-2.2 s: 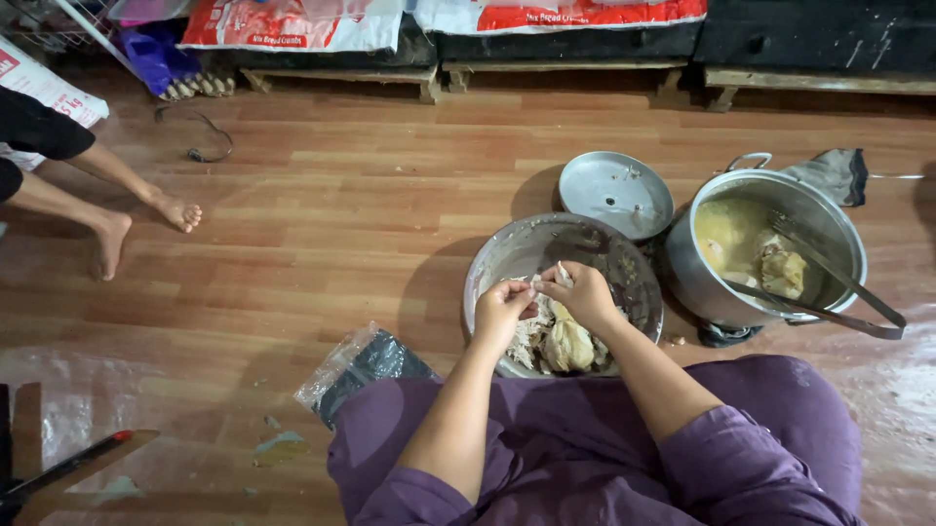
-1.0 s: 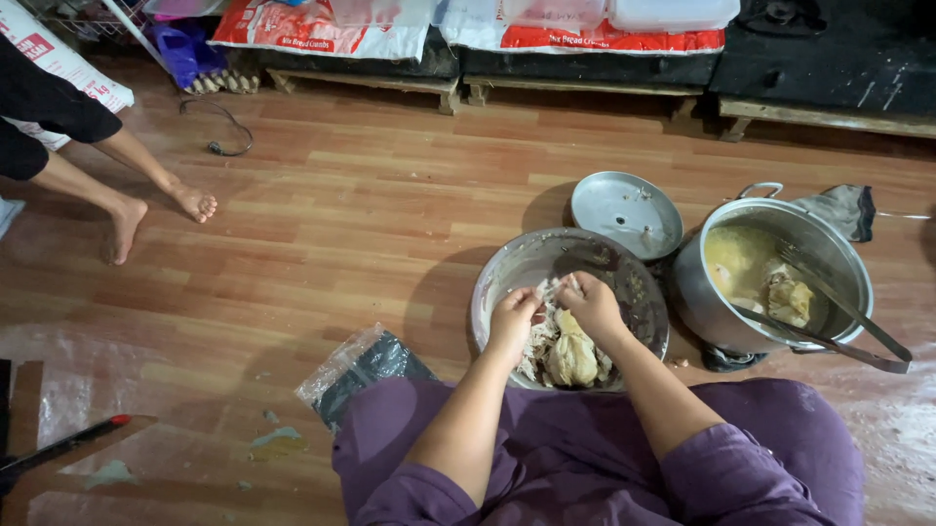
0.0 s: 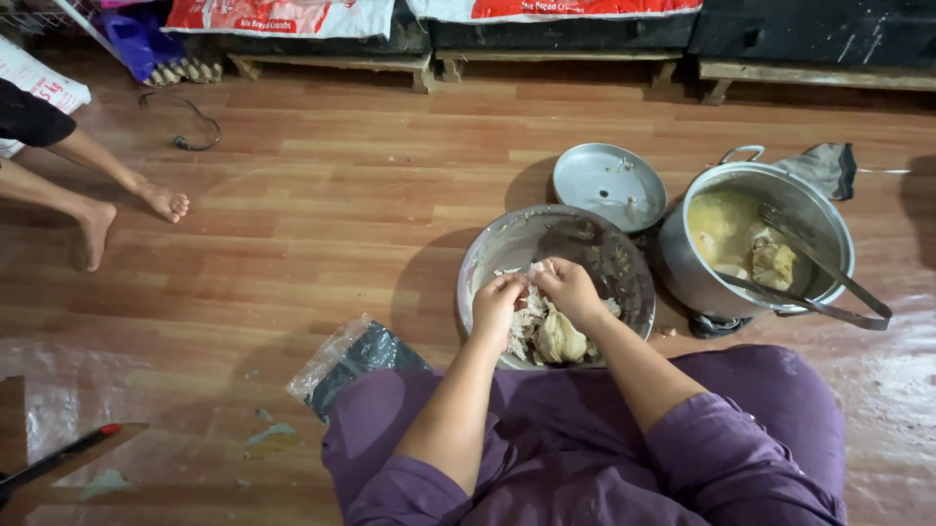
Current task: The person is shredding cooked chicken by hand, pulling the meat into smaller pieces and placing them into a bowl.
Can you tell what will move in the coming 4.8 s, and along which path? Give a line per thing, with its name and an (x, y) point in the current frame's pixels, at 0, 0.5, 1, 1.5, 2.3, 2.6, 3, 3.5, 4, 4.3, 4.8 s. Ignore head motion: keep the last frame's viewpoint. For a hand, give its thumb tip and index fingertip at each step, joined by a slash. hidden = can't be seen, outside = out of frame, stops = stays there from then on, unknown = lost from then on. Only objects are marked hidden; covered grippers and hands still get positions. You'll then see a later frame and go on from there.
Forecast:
small piece of cooked chicken meat: (535, 272) (537, 271) (532, 269) (534, 268) (521, 271) (517, 278) (546, 263) (517, 280) (510, 280) (513, 281) (517, 274)
left hand: (522, 281)/(524, 278) (511, 279)/(509, 266) (532, 277)/(534, 277) (532, 289)/(526, 281) (520, 275)/(510, 268) (526, 279)/(519, 267) (513, 276)/(507, 274) (536, 282)/(526, 278) (515, 279)/(514, 278) (521, 287)/(517, 272) (520, 276)/(513, 268)
right hand: (534, 273)/(535, 276) (538, 274)/(531, 277) (535, 270)/(530, 251) (537, 281)/(543, 275) (533, 289)/(533, 272) (535, 284)/(529, 275) (548, 268)/(549, 256) (534, 278)/(533, 273) (541, 270)/(538, 270) (554, 265)/(548, 262) (539, 277)/(534, 272)

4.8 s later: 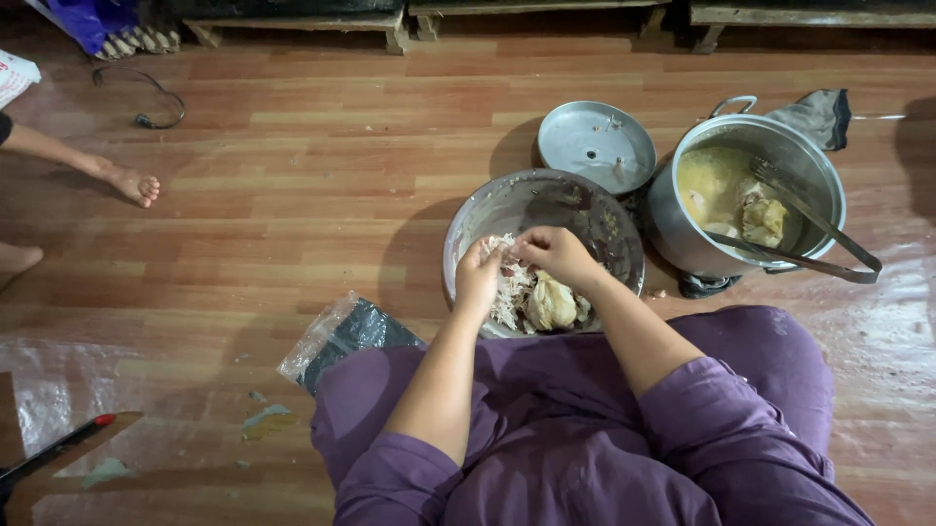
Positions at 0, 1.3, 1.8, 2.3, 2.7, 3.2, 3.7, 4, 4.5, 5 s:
small piece of cooked chicken meat: (499, 245) (502, 242) (495, 239) (509, 239) (512, 242) (514, 236) (508, 243) (522, 237) (493, 247) (487, 256)
left hand: (502, 247)/(495, 239) (504, 251)/(493, 239) (499, 239)/(493, 242) (504, 242)/(494, 248) (512, 248)/(504, 251) (504, 252)/(504, 249) (507, 254)/(496, 238) (506, 253)/(485, 226) (502, 255)/(480, 231) (471, 234)/(481, 236)
right hand: (521, 247)/(517, 242) (528, 242)/(524, 238) (531, 237)/(527, 230) (518, 246)/(515, 238) (522, 247)/(520, 244) (530, 241)/(527, 238) (523, 249)/(518, 242) (528, 245)/(523, 237) (524, 250)/(521, 248) (504, 263)/(505, 243)

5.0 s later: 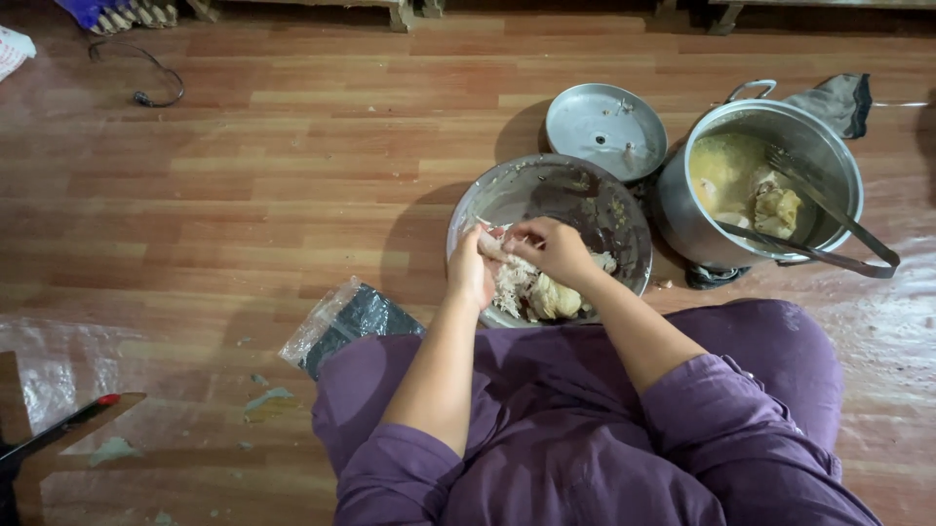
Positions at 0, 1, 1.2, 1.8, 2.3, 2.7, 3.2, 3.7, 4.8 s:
small piece of cooked chicken meat: (493, 244) (510, 233) stops
left hand: (477, 222)/(487, 223) (523, 241)/(509, 229) (515, 238)/(501, 226) (509, 240)/(487, 220) (514, 237)/(495, 220) (508, 237)/(497, 223) (498, 244)/(485, 212) (502, 235)/(489, 221) (505, 243)/(475, 210)
right hand: (511, 252)/(511, 232) (530, 233)/(533, 229) (527, 240)/(528, 231) (530, 232)/(529, 218) (527, 227)/(528, 219) (537, 232)/(531, 225) (529, 240)/(520, 227) stops

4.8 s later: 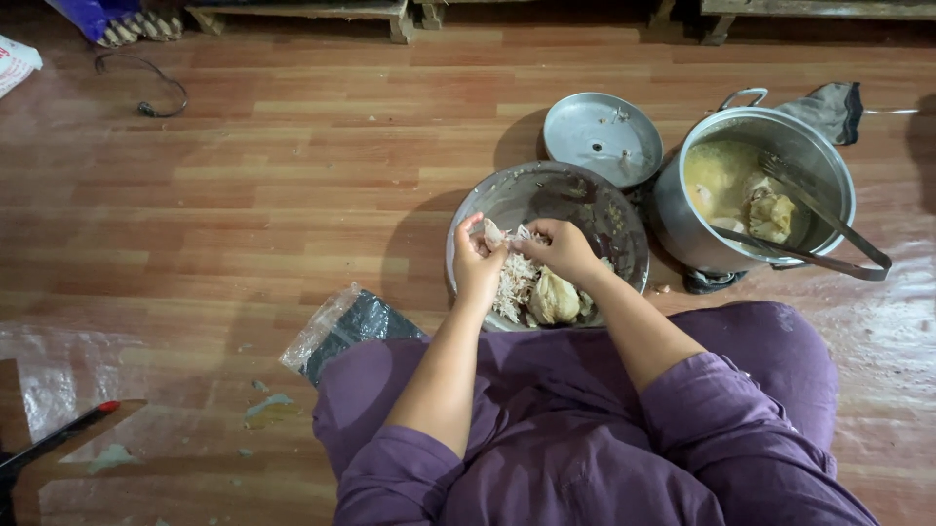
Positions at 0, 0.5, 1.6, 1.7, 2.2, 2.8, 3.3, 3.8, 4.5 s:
left hand: (504, 245)/(474, 214) (505, 244)/(497, 228) (510, 245)/(498, 231) (509, 243)/(499, 233) (510, 238)/(506, 239) (511, 242)/(505, 247) (510, 240)/(506, 235) (500, 247)/(477, 221) (506, 243)/(486, 226)

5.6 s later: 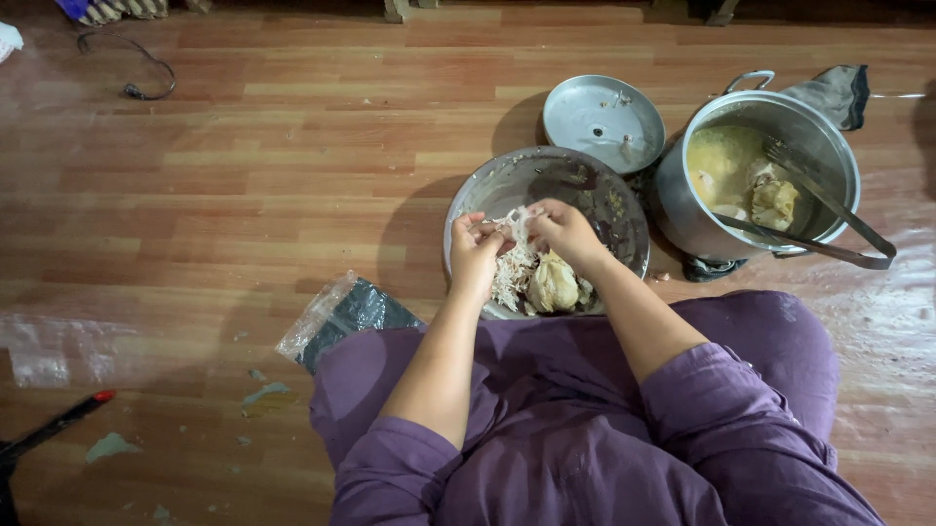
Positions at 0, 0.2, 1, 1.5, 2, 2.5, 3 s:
right hand: (527, 224)/(521, 216) (523, 229)/(520, 220) (523, 232)/(518, 223) (520, 235)/(519, 226) (558, 213)/(556, 212) (571, 257)/(576, 250) (588, 278)/(580, 266)

